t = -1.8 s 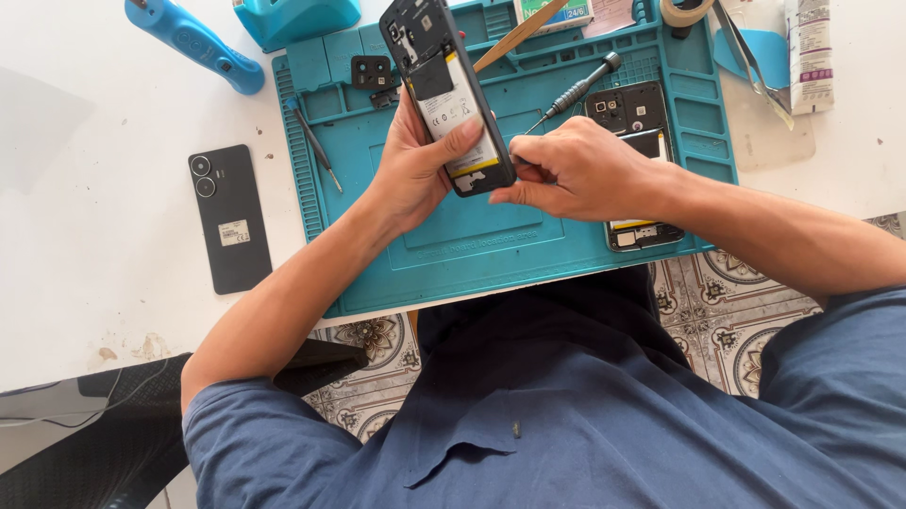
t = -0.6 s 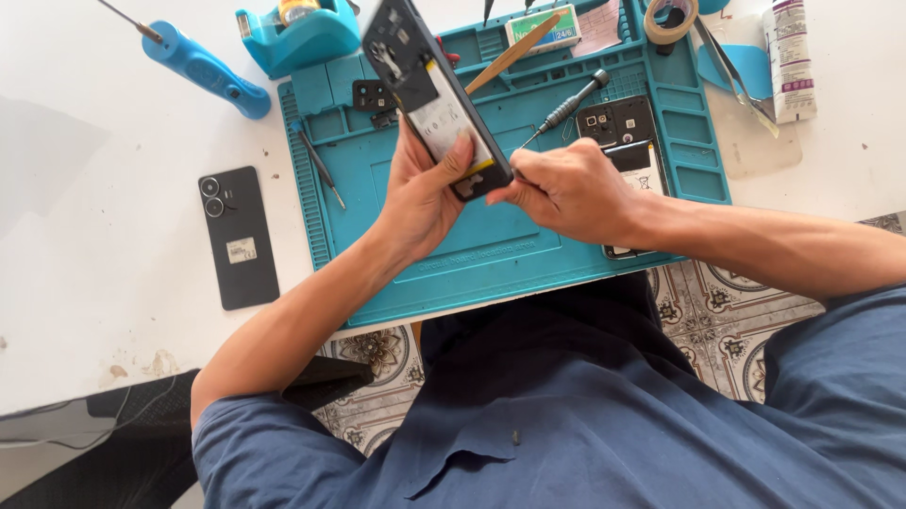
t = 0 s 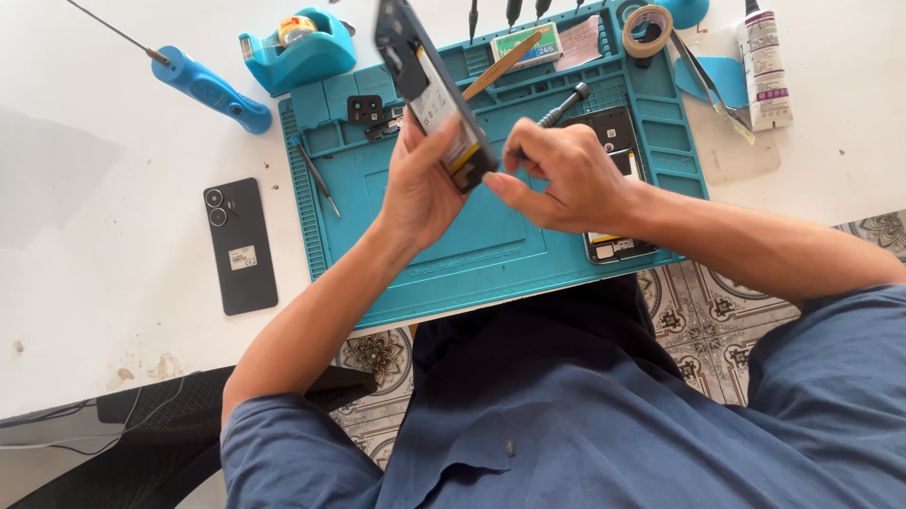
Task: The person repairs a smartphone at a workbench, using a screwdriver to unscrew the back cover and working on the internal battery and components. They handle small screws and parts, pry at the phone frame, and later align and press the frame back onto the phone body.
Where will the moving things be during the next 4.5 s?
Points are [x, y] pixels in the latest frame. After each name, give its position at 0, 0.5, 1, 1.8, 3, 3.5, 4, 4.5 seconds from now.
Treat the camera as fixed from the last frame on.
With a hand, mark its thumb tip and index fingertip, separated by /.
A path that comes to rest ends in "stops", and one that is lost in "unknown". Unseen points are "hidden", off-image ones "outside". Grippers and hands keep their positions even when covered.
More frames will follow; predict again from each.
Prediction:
smartphone body with exposed battery: [433, 96] [431, 123] [433, 128] [439, 125] [416, 15] [411, 28] [416, 26] [407, 29]
blue-handled metal pry tool: [518, 163] [486, 143] [479, 154] [504, 189] [453, 71] [452, 111] hidden hidden
left hand: [446, 119]/[447, 101] [420, 117]/[438, 124] [425, 124]/[443, 114] [439, 114]/[447, 111] outside [411, 4]/[428, 0] [407, 9]/[430, 12] [386, 16]/[413, 31]
right hand: [495, 174]/[517, 161] [496, 155]/[487, 145] [494, 162]/[485, 153] [485, 254]/[489, 205] [426, 112]/[466, 96] [429, 141]/[472, 138] [425, 131]/[465, 139] [424, 125]/[451, 130]

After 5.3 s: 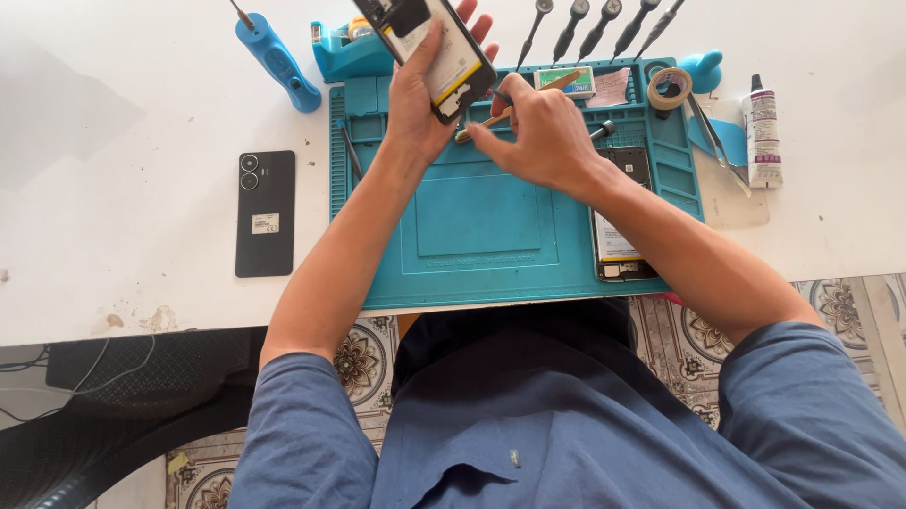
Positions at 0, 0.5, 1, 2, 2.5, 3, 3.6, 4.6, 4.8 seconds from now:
smartphone body with exposed battery: [429, 40] [428, 42] [432, 51] [451, 59] [454, 71] [456, 74] stops
blue-handled metal pry tool: [503, 98] [502, 103] [501, 109] [518, 134] stops
left hand: [429, 31]/[446, 6] [373, 26]/[436, 27] [393, 29]/[442, 50] [424, 25]/[449, 38] [425, 27]/[453, 46] [423, 31]/[455, 54] [426, 30]/[458, 52] [429, 35]/[461, 57] [428, 38]/[462, 58]
right hand: [477, 128]/[504, 112] [479, 131]/[479, 91] [483, 122]/[481, 95] [492, 121]/[491, 100] [493, 132]/[494, 113] [490, 140]/[487, 111] stops

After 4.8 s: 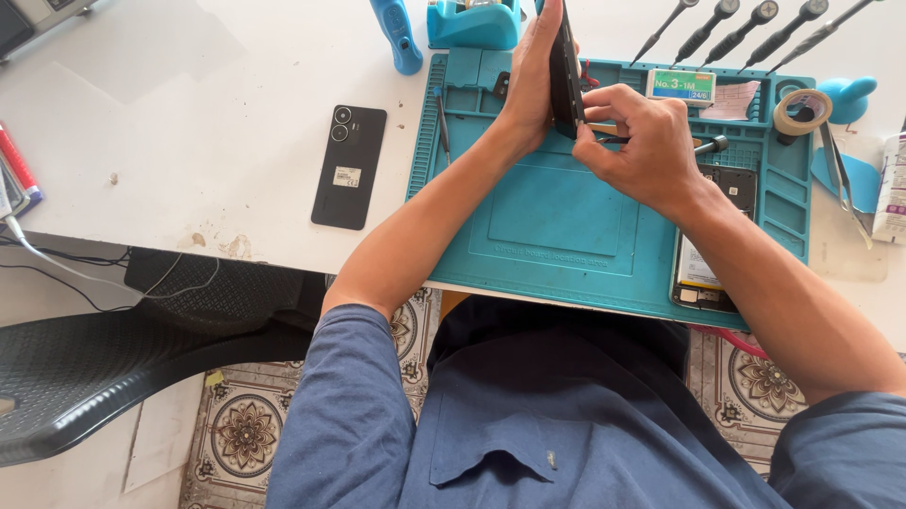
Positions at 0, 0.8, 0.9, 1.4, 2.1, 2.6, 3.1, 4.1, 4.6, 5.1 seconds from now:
smartphone body with exposed battery: [563, 64] [568, 66] [568, 66] [567, 66] [570, 72] [577, 79] [595, 79] [606, 77] [610, 76] [613, 79]
blue-handled metal pry tool: [614, 139] [616, 139] [616, 139] [615, 138] [620, 131] [626, 129] [650, 131] [659, 128] [663, 118] [666, 113]
left hand: [546, 15]/[572, 43] [553, 20]/[578, 37] [555, 18]/[578, 38] [554, 16]/[577, 39] [556, 17]/[576, 46] [571, 31]/[596, 31] [608, 55]/[614, 30] [632, 69]/[620, 40] [642, 74]/[622, 39] [648, 76]/[623, 41]
right hand: [583, 129]/[585, 102] [586, 129]/[592, 92] [587, 127]/[592, 92] [584, 123]/[589, 92] [587, 114]/[597, 84] [590, 109]/[605, 80] [610, 102]/[631, 71] [634, 86]/[640, 78] [653, 72]/[660, 89] [664, 68]/[669, 94]

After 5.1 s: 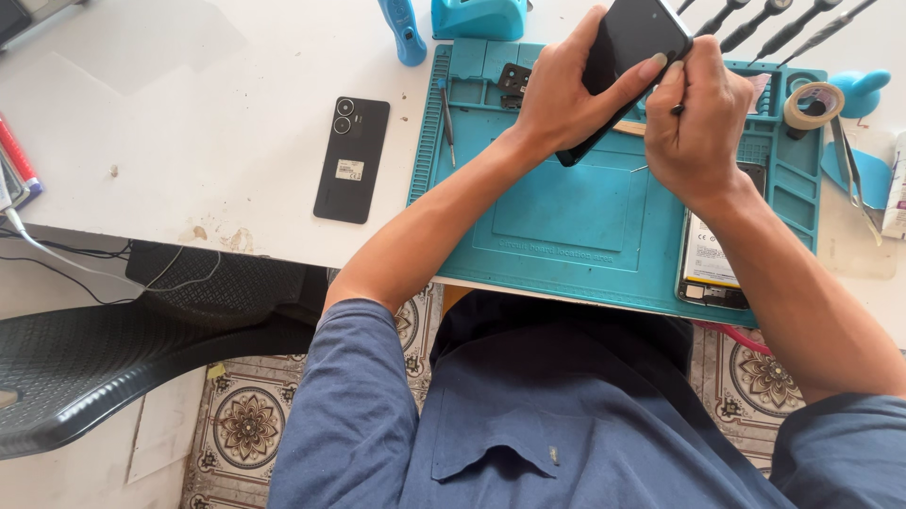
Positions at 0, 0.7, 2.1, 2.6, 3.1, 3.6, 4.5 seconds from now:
blue-handled metal pry tool: [675, 109] [661, 116] [665, 108] [671, 105] [654, 115] [647, 117] [664, 106]
left hand: [658, 70]/[632, 35] [640, 52]/[625, 34] [642, 51]/[624, 19] [645, 55]/[620, 27] [638, 46]/[620, 22] [631, 41]/[616, 44] [632, 45]/[614, 45]
right hand: [674, 62]/[678, 89] [634, 85]/[647, 71] [648, 70]/[651, 75] [652, 72]/[659, 69] [619, 98]/[651, 59] [615, 106]/[644, 52] [639, 75]/[646, 68]

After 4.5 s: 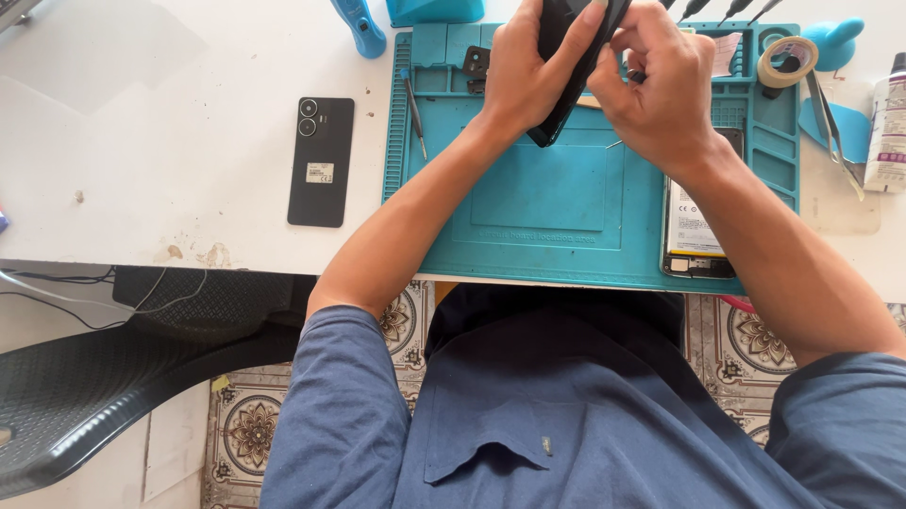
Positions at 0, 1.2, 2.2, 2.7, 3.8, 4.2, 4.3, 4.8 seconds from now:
smartphone body with exposed battery: [573, 54] [593, 56] [536, 61] [551, 69] [548, 73] [540, 65] [540, 63] [538, 56]
black plastic phone frame: [590, 59] hidden [555, 64] [566, 72] [597, 66] [598, 57] [600, 52] [630, 56]
blue-handled metal pry tool: [636, 76] [676, 54] [647, 74] hidden [674, 40] [692, 33] [696, 36] [705, 18]
left hand: [597, 16]/[580, 17] [623, 33]/[598, 3] outside/[552, 33] [569, 25]/[577, 15] [537, 0]/[575, 54] [517, 1]/[573, 39] [517, 3]/[573, 39] outside/[576, 2]
right hand: [607, 46]/[614, 38] [661, 15]/[671, 66] [607, 43]/[614, 47] [598, 48]/[588, 45] [635, 17]/[626, 52] [637, 6]/[637, 22] outside/[647, 15] outside/[671, 17]

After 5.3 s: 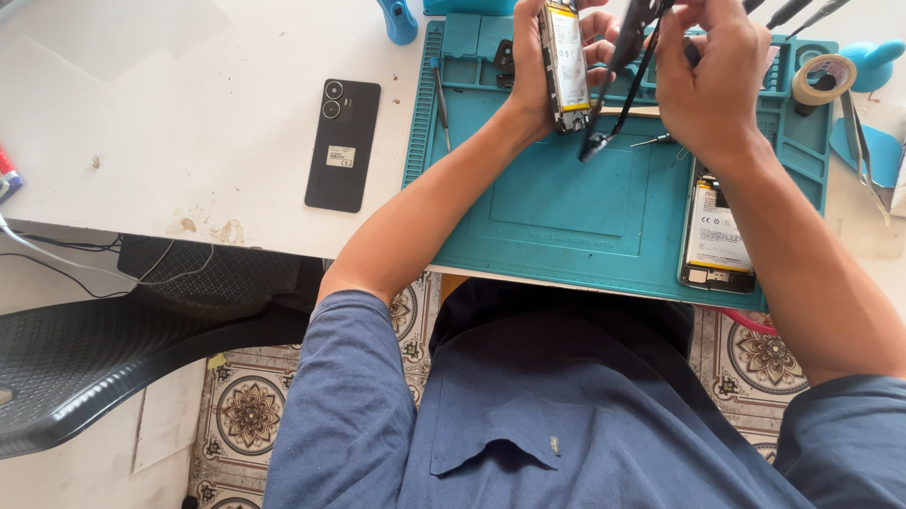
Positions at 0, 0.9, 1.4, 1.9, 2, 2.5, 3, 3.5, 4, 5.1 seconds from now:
smartphone body with exposed battery: [565, 51] [571, 54] [584, 63] [590, 54] [587, 54] [516, 163] [529, 198] stops
black plastic phone frame: [623, 68] [614, 73] [624, 71] [643, 60] [650, 52] [638, 70] [624, 70] [618, 70] [600, 90] [604, 95]
blue-handled metal pry tool: [691, 51] [686, 57] [696, 55] [741, 32] [751, 23] [735, 34] [721, 32] [696, 47] [684, 58] [681, 70]
left hand: outside/[608, 4] outside/[606, 18] outside/[620, 34] outside/[618, 8] outside/[609, 4] [512, 112]/[520, 111] [536, 158]/[524, 121] [601, 64]/[592, 6] [613, 77]/[615, 29] [621, 99]/[619, 51]
right hand: [670, 16]/outside [660, 30]/[650, 15] [669, 15]/[657, 2] outside outside/[703, 2] [689, 4]/[698, 35] [673, 2]/[665, 7] [652, 18]/[643, 13] [632, 40]/[628, 36] [636, 53]/[636, 62]

